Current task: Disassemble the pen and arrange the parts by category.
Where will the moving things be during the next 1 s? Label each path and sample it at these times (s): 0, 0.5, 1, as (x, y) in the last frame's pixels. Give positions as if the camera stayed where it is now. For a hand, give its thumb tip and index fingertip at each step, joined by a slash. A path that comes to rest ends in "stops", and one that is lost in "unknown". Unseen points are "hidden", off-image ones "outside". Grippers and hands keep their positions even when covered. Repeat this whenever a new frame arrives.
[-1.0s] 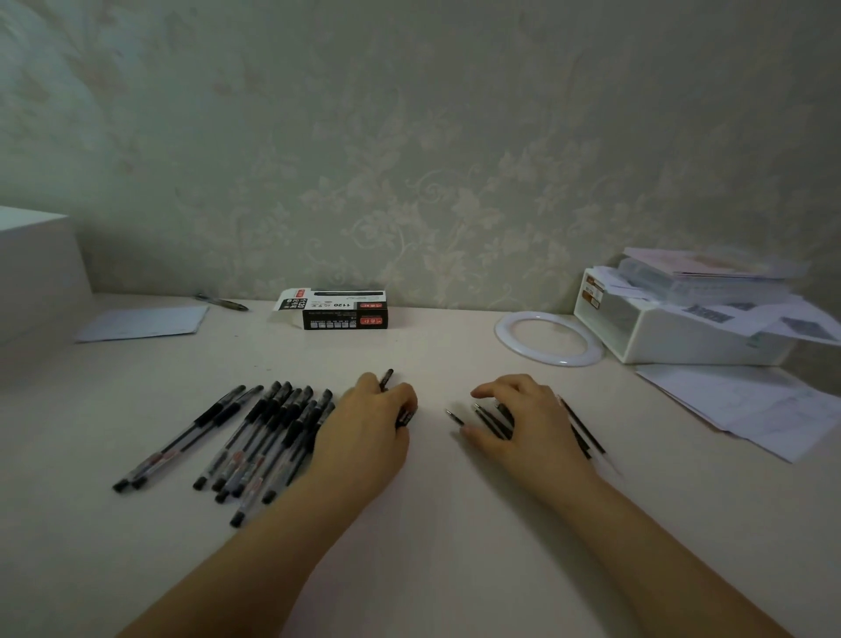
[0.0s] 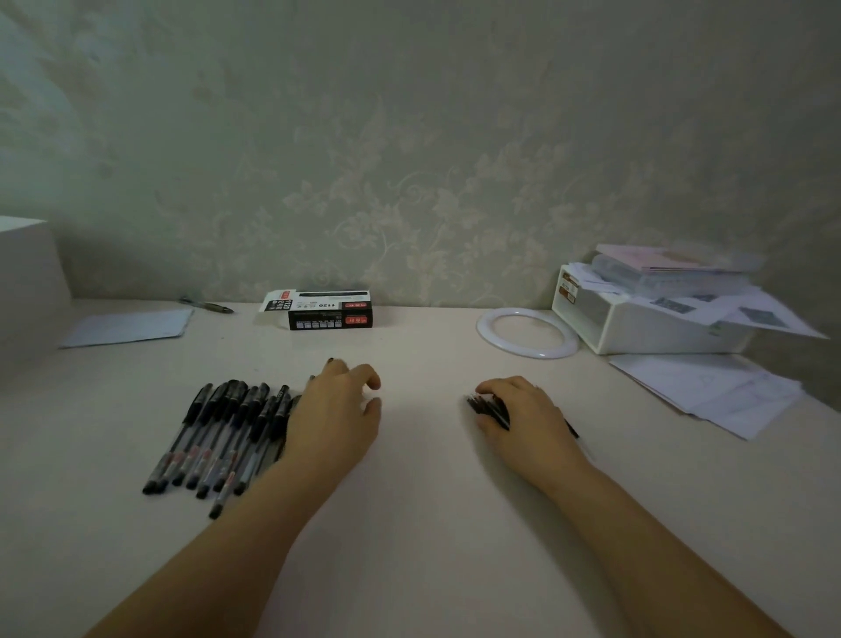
bunch of black ink refills: (519, 421) (543, 417) (543, 417)
left hand: (374, 391)/(378, 379) (409, 404)/(414, 388) (393, 396)/(399, 380)
right hand: (480, 412)/(475, 388) (448, 401)/(446, 385) (446, 413)/(443, 392)

